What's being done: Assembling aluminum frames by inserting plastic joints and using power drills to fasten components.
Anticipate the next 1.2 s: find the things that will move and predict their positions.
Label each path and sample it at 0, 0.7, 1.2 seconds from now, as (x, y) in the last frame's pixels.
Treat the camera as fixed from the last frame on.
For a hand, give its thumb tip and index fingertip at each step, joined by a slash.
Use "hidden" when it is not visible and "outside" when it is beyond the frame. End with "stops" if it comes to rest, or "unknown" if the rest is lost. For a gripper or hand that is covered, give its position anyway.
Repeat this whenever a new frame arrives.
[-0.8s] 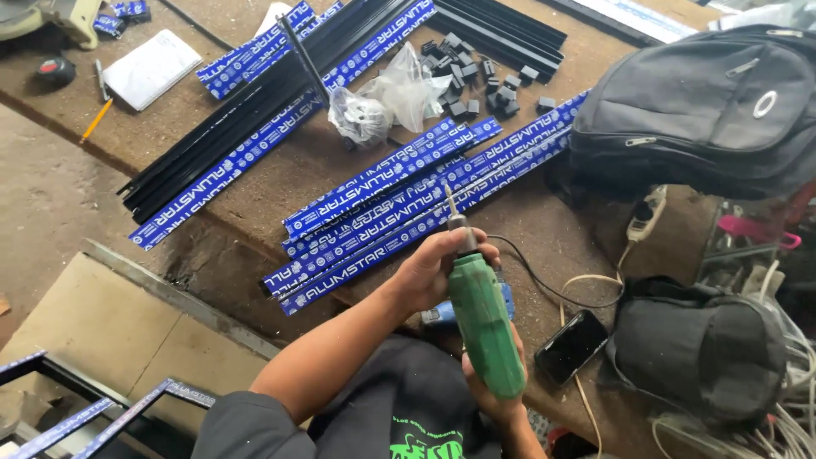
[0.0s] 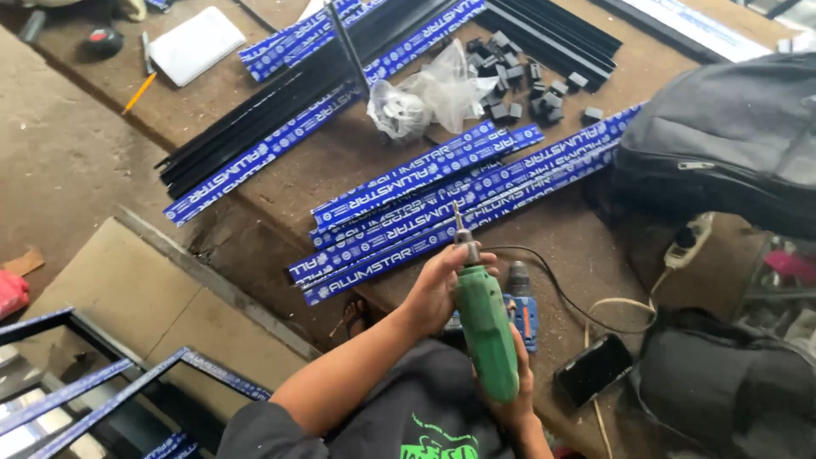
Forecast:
green power drill: (486, 324) (463, 327) (491, 305)
left hand: (468, 251)/(482, 248) (444, 247)/(460, 252) (519, 286)/(490, 260)
right hand: (478, 368)/(518, 332) (460, 370)/(489, 337) (444, 337)/(462, 316)

